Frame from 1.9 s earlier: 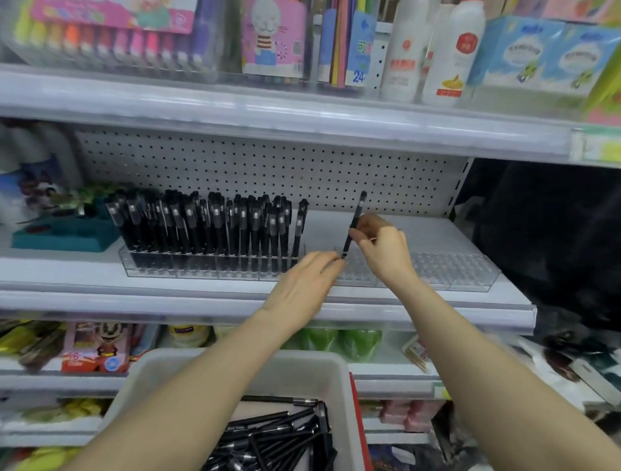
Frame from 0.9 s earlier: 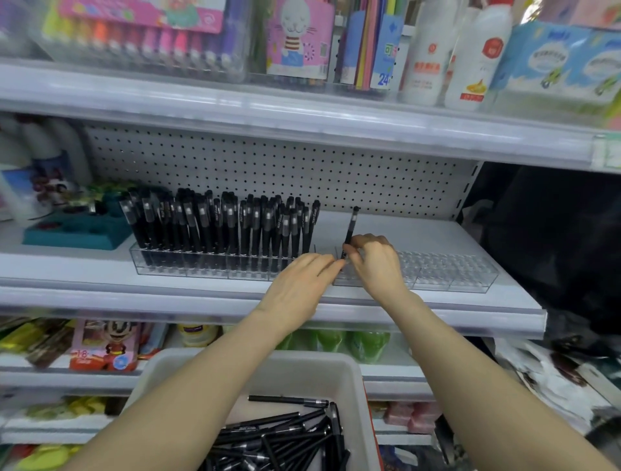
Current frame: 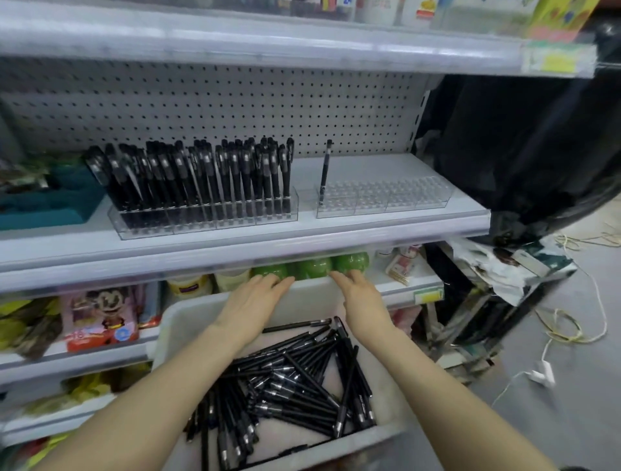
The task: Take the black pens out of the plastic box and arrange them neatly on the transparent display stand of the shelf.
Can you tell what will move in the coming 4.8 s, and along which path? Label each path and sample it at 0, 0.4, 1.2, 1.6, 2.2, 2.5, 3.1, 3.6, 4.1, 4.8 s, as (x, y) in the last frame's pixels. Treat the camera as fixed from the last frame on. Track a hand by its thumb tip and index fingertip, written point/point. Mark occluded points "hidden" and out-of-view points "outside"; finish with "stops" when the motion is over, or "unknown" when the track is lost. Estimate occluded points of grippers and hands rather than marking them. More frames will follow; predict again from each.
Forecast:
black pen: (296, 325) (296, 325) (339, 312) (351, 257) (354, 145) (337, 158) (316, 168) stops
black pen: hidden hidden hidden (312, 321) (312, 321) (312, 321) (312, 321) (312, 321) (312, 321) (313, 303)
white plastic box of pens: (283, 379) (327, 360) (328, 342) stops
left hand: (265, 298)/(292, 265) (303, 289)/(329, 255) (309, 271)/(326, 252) (304, 222)/(329, 186) (298, 226)/(322, 195) (300, 230)/(319, 196) (288, 228)/(302, 197) (293, 224)/(303, 196) (293, 216)/(301, 196) (292, 214)/(301, 196)
right hand: (356, 310)/(334, 268) (390, 293)/(366, 258) (358, 304)/(348, 301) (354, 247)/(356, 245) (359, 129)/(362, 129) (335, 142)/(341, 145) (315, 173)/(313, 171) (312, 178)/(311, 180) (326, 251)/(320, 249) (322, 308)/(316, 303)

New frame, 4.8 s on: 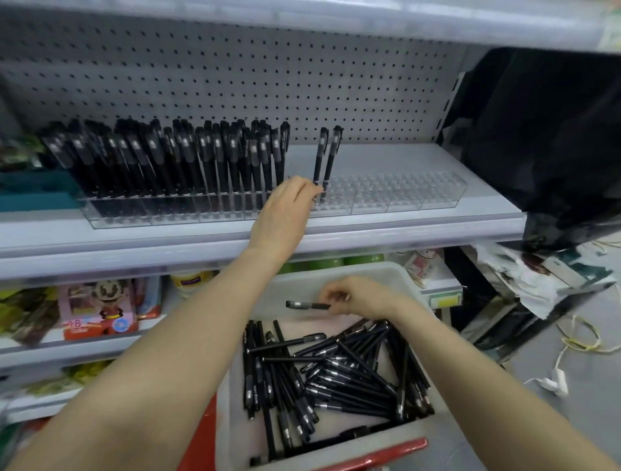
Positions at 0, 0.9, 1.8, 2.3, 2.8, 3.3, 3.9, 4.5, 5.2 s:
black pen: (322, 306) (349, 134) (337, 160) stops
black pen: hidden hidden hidden hidden (338, 336) (331, 271) (377, 126) (361, 133) (346, 156)
right hand: (332, 312)/(325, 306) (348, 139)/(348, 142) (336, 169)/(340, 174) (349, 285)/(345, 283) (352, 335)/(351, 330) (364, 262)/(365, 263) (391, 108)/(394, 98) (373, 113)/(371, 105) (362, 167)/(362, 158)

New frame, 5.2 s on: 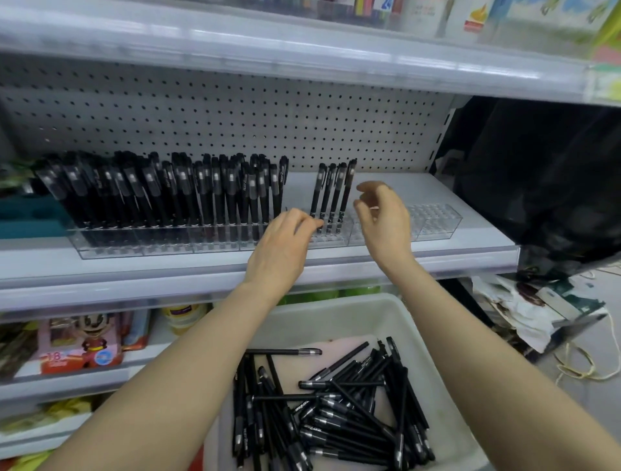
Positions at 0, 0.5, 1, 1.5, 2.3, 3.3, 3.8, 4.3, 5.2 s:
black pen: (341, 362) (332, 366) (329, 348) (391, 176) (358, 188) stops
black pen: (282, 352) (282, 352) (282, 352) (282, 352) (282, 352) (283, 353) (297, 337) (399, 189) (372, 182)
right hand: (359, 200)/(359, 192) (334, 363)/(327, 362) (332, 353)/(328, 348) (394, 173)/(393, 170) (357, 191)/(361, 191) (305, 352)/(303, 346) (310, 336)/(309, 330) (404, 178)/(407, 177) (377, 172)/(376, 169)

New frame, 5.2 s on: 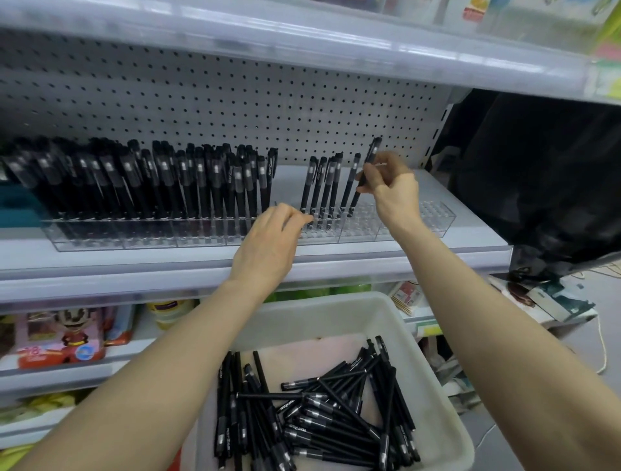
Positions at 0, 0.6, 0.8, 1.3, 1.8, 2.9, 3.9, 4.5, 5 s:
black pen: (319, 380) (319, 380) (319, 380) (318, 387) (323, 304) (367, 183) stops
black pen: hidden hidden hidden hidden hidden hidden (310, 390) (297, 358) (352, 289)
left hand: (289, 241)/(303, 215) (288, 239)/(302, 215) (289, 237)/(302, 214) (290, 235)/(301, 213) (289, 235)/(301, 215) (289, 241)/(303, 217) (288, 236)/(302, 212) (288, 239)/(303, 214) (321, 263)/(324, 247)
right hand: (369, 167)/(369, 164) (361, 195)/(362, 189) (366, 231)/(362, 223) (301, 390)/(299, 384) (313, 312)/(316, 306) (369, 180)/(373, 175) (292, 371)/(298, 363) (290, 360)/(292, 362) (358, 282)/(354, 283)

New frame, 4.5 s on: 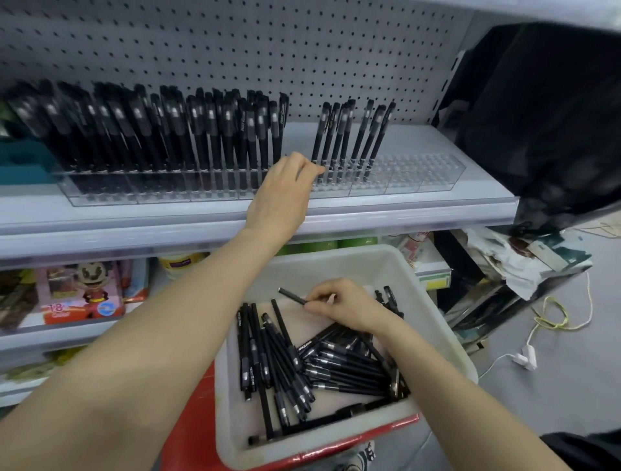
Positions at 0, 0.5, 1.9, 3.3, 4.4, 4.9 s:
black pen: (312, 304) (366, 237) (409, 113) (384, 134) stops
black pen: hidden hidden hidden (349, 319) (397, 177) (416, 113)
left hand: (300, 193)/(314, 166) (336, 212)/(338, 197) (330, 207)/(328, 168) (332, 209)/(331, 165) (359, 187)/(355, 149) (330, 194)/(331, 165)
right hand: (306, 307)/(308, 309) (371, 231)/(367, 232) (404, 124)/(399, 125) (346, 318)/(352, 318) (405, 182)/(402, 177) (416, 118)/(410, 119)

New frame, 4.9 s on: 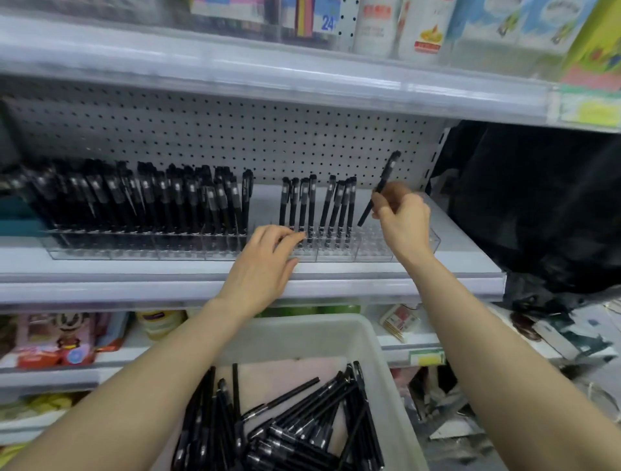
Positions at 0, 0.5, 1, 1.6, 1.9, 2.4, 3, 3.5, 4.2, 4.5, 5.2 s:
black pen: (379, 188) (364, 204) stops
black pen: (281, 399) (281, 399) (281, 399) (275, 395) (296, 346) (355, 255) (391, 192) (390, 188) (364, 222) (403, 193) (388, 185)
left hand: (294, 260)/(296, 232) (290, 258)/(295, 231) (287, 257)/(294, 231) (286, 258)/(295, 231) (292, 257)/(297, 227) (332, 274)/(334, 265) (301, 256)/(307, 230) (298, 255)/(306, 229) (351, 229)/(352, 217) (315, 239)/(315, 221) (295, 250)/(303, 229)
right hand: (378, 193)/(375, 193) (362, 216)/(366, 221) (361, 247)/(359, 242) (293, 390)/(291, 382) (307, 344)/(308, 339) (348, 261)/(349, 259) (394, 188)/(390, 197) (393, 183)/(393, 191) (377, 220)/(375, 207) (401, 197)/(400, 199) (389, 189)/(386, 191)

